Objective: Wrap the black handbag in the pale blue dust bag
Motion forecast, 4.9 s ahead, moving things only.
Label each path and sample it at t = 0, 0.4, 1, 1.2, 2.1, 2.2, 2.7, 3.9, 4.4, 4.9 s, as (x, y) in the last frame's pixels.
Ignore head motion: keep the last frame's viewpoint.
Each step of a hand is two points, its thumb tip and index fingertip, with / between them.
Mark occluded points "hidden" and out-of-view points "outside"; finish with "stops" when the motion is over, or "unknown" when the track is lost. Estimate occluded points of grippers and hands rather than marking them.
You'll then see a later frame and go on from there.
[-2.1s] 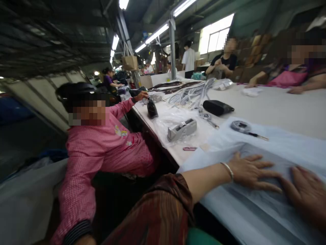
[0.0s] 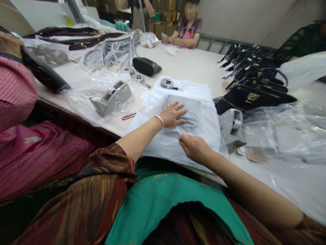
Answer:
pale blue dust bag with handbag inside: (183, 119) (184, 120) (180, 115) (175, 113) (170, 113) (170, 113) (174, 110) (187, 115) (189, 113) (191, 114)
left hand: (184, 122)/(187, 110) (183, 124)/(187, 110) (179, 112)/(184, 109) (175, 104)/(176, 103) (144, 99)/(144, 97) (143, 100)/(142, 98) (164, 101)/(167, 93) (179, 116)/(182, 107) stops
right hand: (182, 143)/(180, 144) (182, 129)/(179, 126) (186, 106)/(185, 109) (185, 106)/(185, 109) (185, 107)/(186, 111) (185, 107)/(186, 111) (184, 107)/(186, 111) (211, 118)/(211, 119) (208, 107)/(210, 103) (211, 106)/(209, 108)

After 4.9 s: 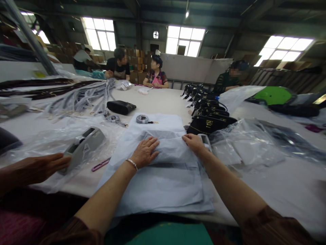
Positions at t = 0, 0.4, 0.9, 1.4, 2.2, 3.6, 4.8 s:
pale blue dust bag with handbag inside: (168, 148) (168, 147) (168, 147) (168, 147) (157, 147) (153, 148) (154, 148)
left hand: (158, 153)/(160, 142) (157, 152)/(159, 142) (158, 153)/(160, 142) (158, 152)/(159, 143) (158, 153)/(161, 143) (150, 142)/(151, 137) (150, 138)/(147, 139)
right hand: (183, 137)/(182, 139) (190, 131)/(190, 133) (192, 141)/(193, 141) (181, 131)/(184, 132) (159, 138)/(157, 134) (156, 143)/(156, 136) (158, 142)/(156, 137)

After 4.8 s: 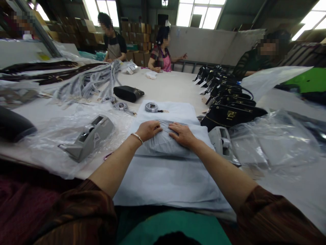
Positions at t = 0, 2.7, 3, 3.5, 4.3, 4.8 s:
pale blue dust bag with handbag inside: (166, 140) (174, 140) (179, 137) (178, 137) (174, 138) (174, 139)
left hand: (162, 129)/(158, 130) (173, 146)/(175, 138) stops
right hand: (170, 134)/(167, 127) (236, 152)/(234, 153) (243, 163)/(243, 166) (232, 173)/(234, 180) (186, 133)/(182, 131) (181, 133)/(180, 130)

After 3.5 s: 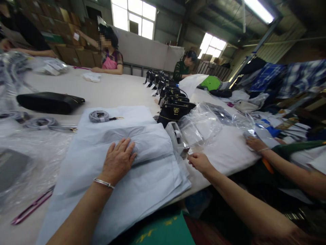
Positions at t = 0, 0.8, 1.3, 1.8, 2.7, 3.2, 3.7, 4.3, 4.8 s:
pale blue dust bag with handbag inside: (138, 143) (134, 145) (135, 146) (135, 145) (132, 146) stops
right hand: (187, 157)/(189, 162) (145, 136)/(141, 135) (140, 137)/(140, 135) (140, 135)/(145, 125) (140, 134)/(138, 135) (137, 137)/(133, 137) (136, 139)/(133, 138) (135, 140)/(132, 138) (140, 136)/(137, 128)

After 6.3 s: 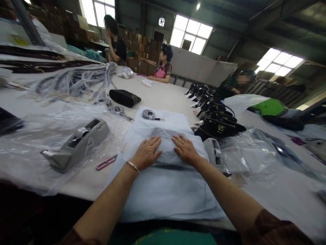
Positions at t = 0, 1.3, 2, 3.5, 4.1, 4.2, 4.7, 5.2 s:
pale blue dust bag with handbag inside: (168, 146) (176, 148) (172, 149) (165, 146) (168, 146) stops
left hand: (162, 152)/(163, 141) (160, 151)/(161, 139) (160, 152)/(160, 140) (160, 152)/(162, 141) (160, 152)/(162, 142) (160, 151)/(162, 141) (161, 150)/(162, 140) (154, 139)/(152, 134)
right hand: (174, 147)/(172, 139) (234, 178)/(235, 180) (195, 176)/(189, 167) (165, 143)/(161, 137) (171, 135)/(170, 130) (181, 133)/(180, 128) (183, 144)/(184, 137) (184, 143)/(181, 141)

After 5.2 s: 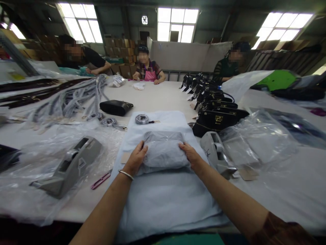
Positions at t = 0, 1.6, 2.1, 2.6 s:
pale blue dust bag with handbag inside: (163, 151) hidden outside hidden

